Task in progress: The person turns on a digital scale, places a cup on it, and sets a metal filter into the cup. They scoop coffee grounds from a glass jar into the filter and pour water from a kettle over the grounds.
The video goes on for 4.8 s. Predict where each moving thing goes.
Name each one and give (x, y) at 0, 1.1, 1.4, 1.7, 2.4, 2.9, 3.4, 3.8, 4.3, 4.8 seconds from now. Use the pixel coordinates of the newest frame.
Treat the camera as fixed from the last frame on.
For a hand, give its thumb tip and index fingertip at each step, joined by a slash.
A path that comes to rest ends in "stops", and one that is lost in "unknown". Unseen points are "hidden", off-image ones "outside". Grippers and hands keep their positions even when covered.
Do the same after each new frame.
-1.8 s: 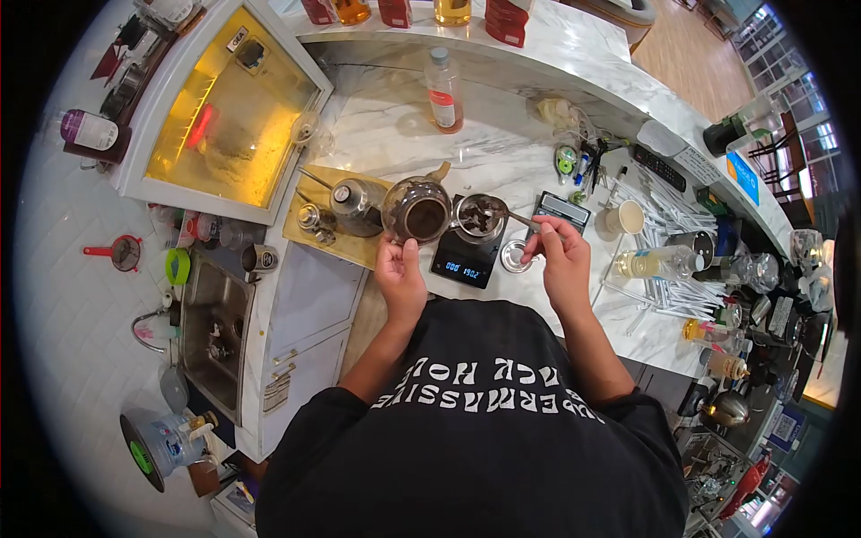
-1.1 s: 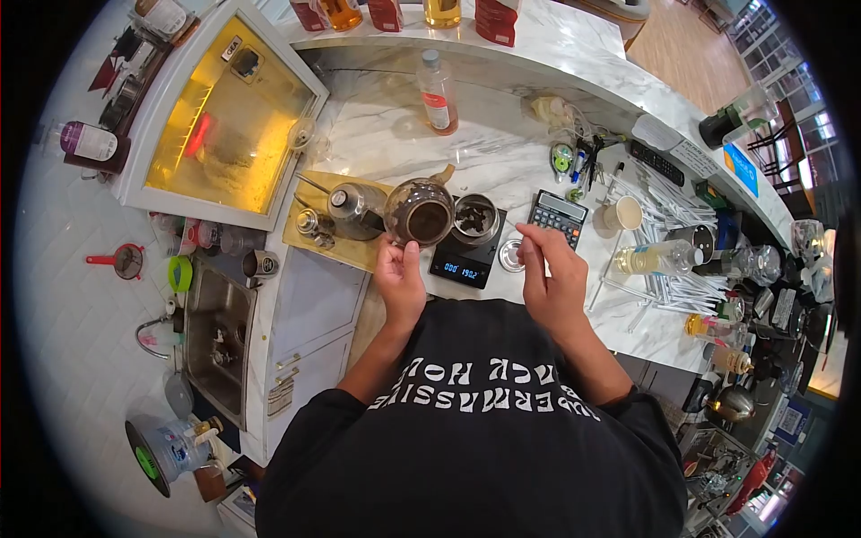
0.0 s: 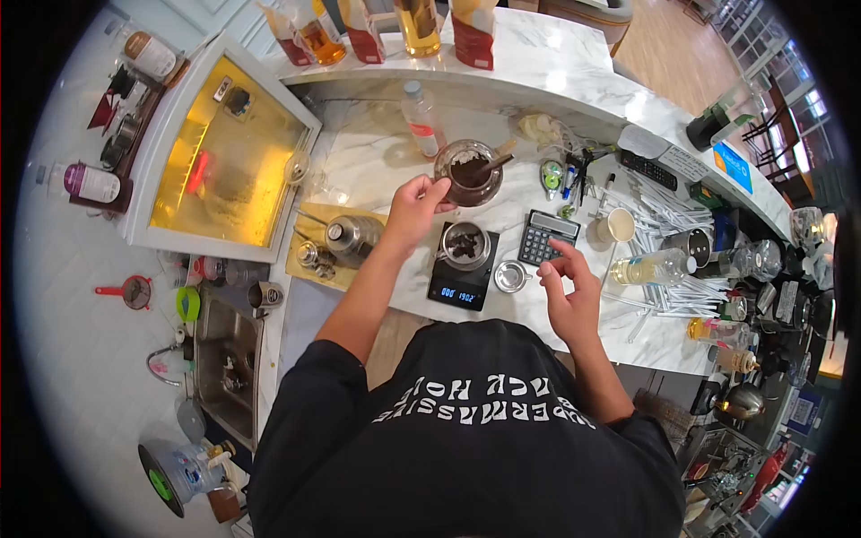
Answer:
glass jar of coffee grounds: (468, 172) (489, 176) stops
small steel gooseneck kettle: (311, 254) (311, 254) (311, 254) (311, 254) (311, 254) (311, 256) (317, 255) (317, 275) (393, 305) (493, 301)
left hand: (441, 177)/(435, 194) (474, 178)/(466, 188) (451, 183)/(444, 183) (400, 227)/(403, 224) (348, 330)/(348, 326) (288, 332)/(290, 328) (277, 328)/(282, 324) (288, 323)/(293, 319) (353, 301)/(359, 299) (402, 287)/(398, 281)
right hand: (544, 266)/(550, 240) (549, 231)/(552, 217) (546, 240)/(551, 222) (533, 261)/(536, 241) (352, 314)/(352, 294) (310, 261)/(323, 276) (322, 255)/(327, 278) (325, 275)/(331, 298) (414, 314)/(408, 340) (516, 313)/(502, 338)

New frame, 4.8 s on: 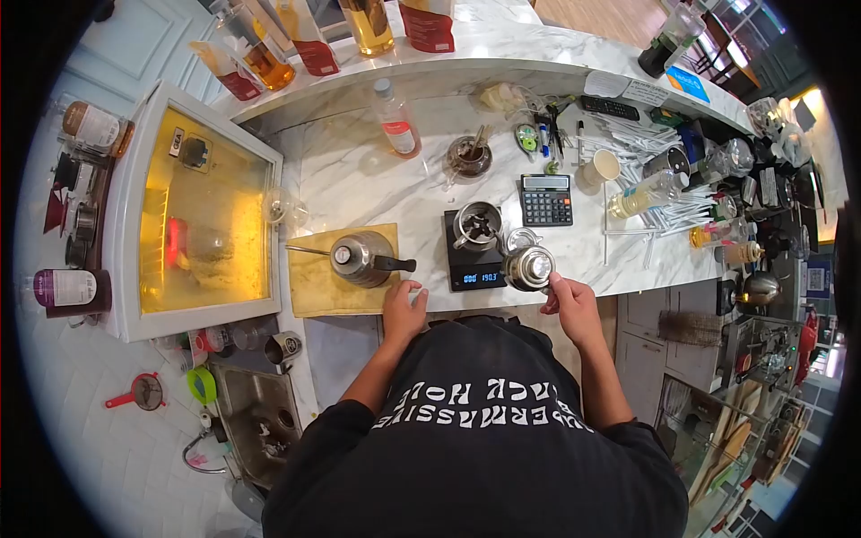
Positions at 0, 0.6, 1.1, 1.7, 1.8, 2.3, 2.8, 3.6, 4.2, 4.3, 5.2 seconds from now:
small steel gooseneck kettle: (529, 268) (537, 247) (537, 244) (538, 249) (537, 251) (534, 265) (525, 271) (521, 276) (515, 276) (516, 278) (452, 271)
left hand: (424, 289)/(418, 284) (430, 278)/(424, 270) (432, 277)/(423, 269) (432, 278)/(423, 269) (432, 278)/(423, 269) (423, 290)/(420, 278) (428, 280)/(431, 263) (436, 290)/(440, 276) (415, 277)/(405, 267) (416, 274)/(408, 261) (399, 263)/(410, 259)
right hand: (554, 271)/(548, 300) (559, 251)/(560, 278) (555, 244)/(562, 272) (556, 251)/(562, 278) (555, 255)/(561, 282) (551, 271)/(550, 297) (545, 279)/(538, 303) (542, 286)/(536, 312) (537, 286)/(525, 312) (537, 290)/(525, 315) (479, 278)/(474, 308)

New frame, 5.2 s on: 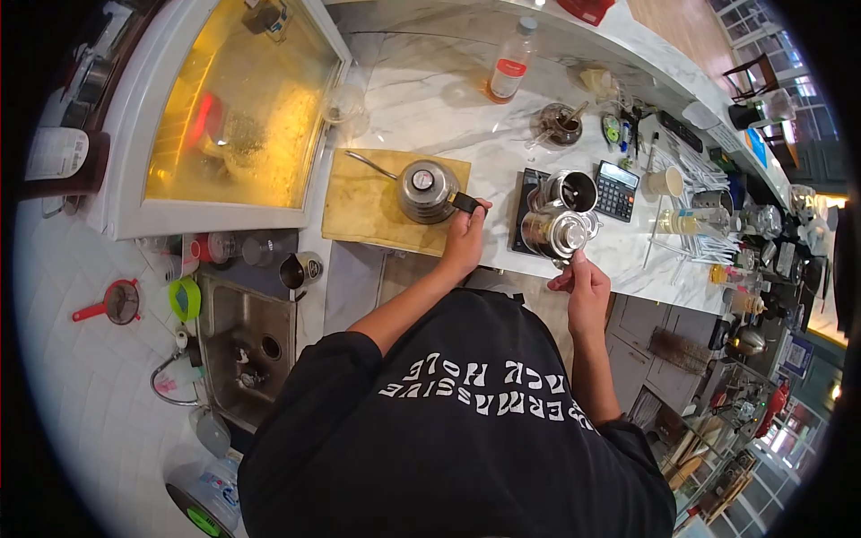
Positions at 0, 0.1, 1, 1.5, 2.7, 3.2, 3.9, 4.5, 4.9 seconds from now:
small steel gooseneck kettle: (556, 233) (544, 224) (526, 210) (542, 220) (591, 283) (609, 274) (606, 272) stops
large steel gooseneck kettle with black handle: (428, 191) (427, 193) (412, 210) stops
left hand: (479, 207)/(490, 205) (475, 212)/(486, 210) (406, 238)/(411, 261) (400, 236)/(405, 259) (519, 216)/(512, 200) (507, 221)/(507, 200) stops
right hand: (581, 248)/(563, 276) (571, 239)/(555, 266) (552, 220)/(541, 252) (568, 232)/(553, 262) (602, 310)/(585, 326) (616, 292)/(602, 304) (612, 288)/(600, 299) stops

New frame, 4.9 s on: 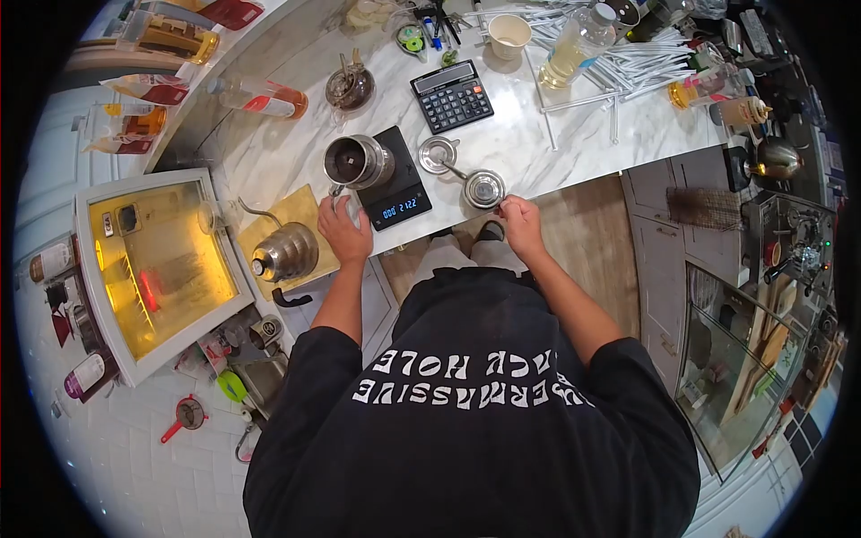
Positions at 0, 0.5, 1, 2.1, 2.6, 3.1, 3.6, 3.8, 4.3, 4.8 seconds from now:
small steel gooseneck kettle: (483, 190) (493, 195) (455, 193) (402, 184) (394, 184) (400, 183) (402, 181) (401, 177) (392, 168) (384, 172)
right hand: (501, 199)/(502, 214) (523, 196)/(523, 218) (486, 198)/(482, 219) (418, 182)/(430, 212) (409, 182)/(423, 211) (417, 181)/(432, 210) (418, 179)/(433, 208) (417, 175)/(432, 205) (409, 164)/(425, 196) (400, 168)/(417, 199)

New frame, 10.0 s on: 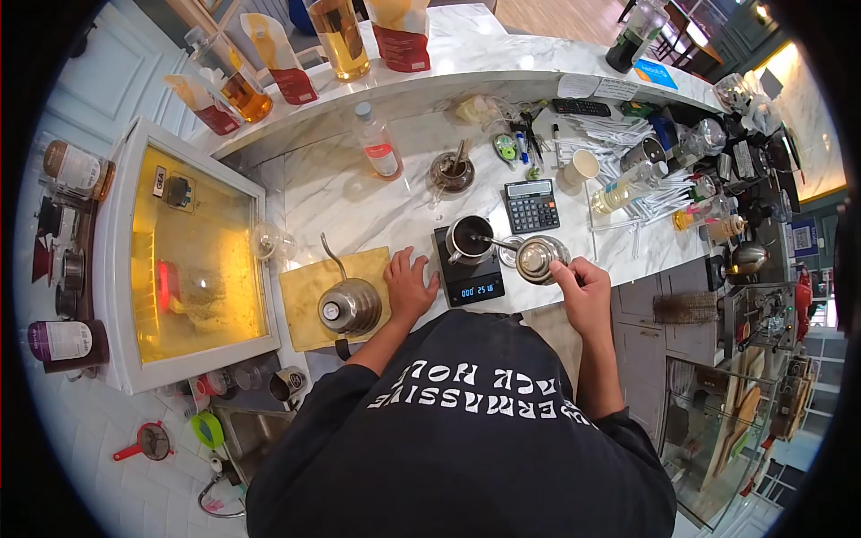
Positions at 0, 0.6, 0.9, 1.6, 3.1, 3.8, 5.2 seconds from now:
small steel gooseneck kettle: (541, 260) (540, 261) (540, 256) (539, 251) (531, 237) (532, 237) (537, 241)
right hand: (555, 262)/(562, 281) (553, 263)/(561, 281) (552, 259)/(563, 279) (553, 252)/(566, 269) (543, 240)/(561, 254) (545, 241)/(563, 255) (549, 243)/(567, 258)

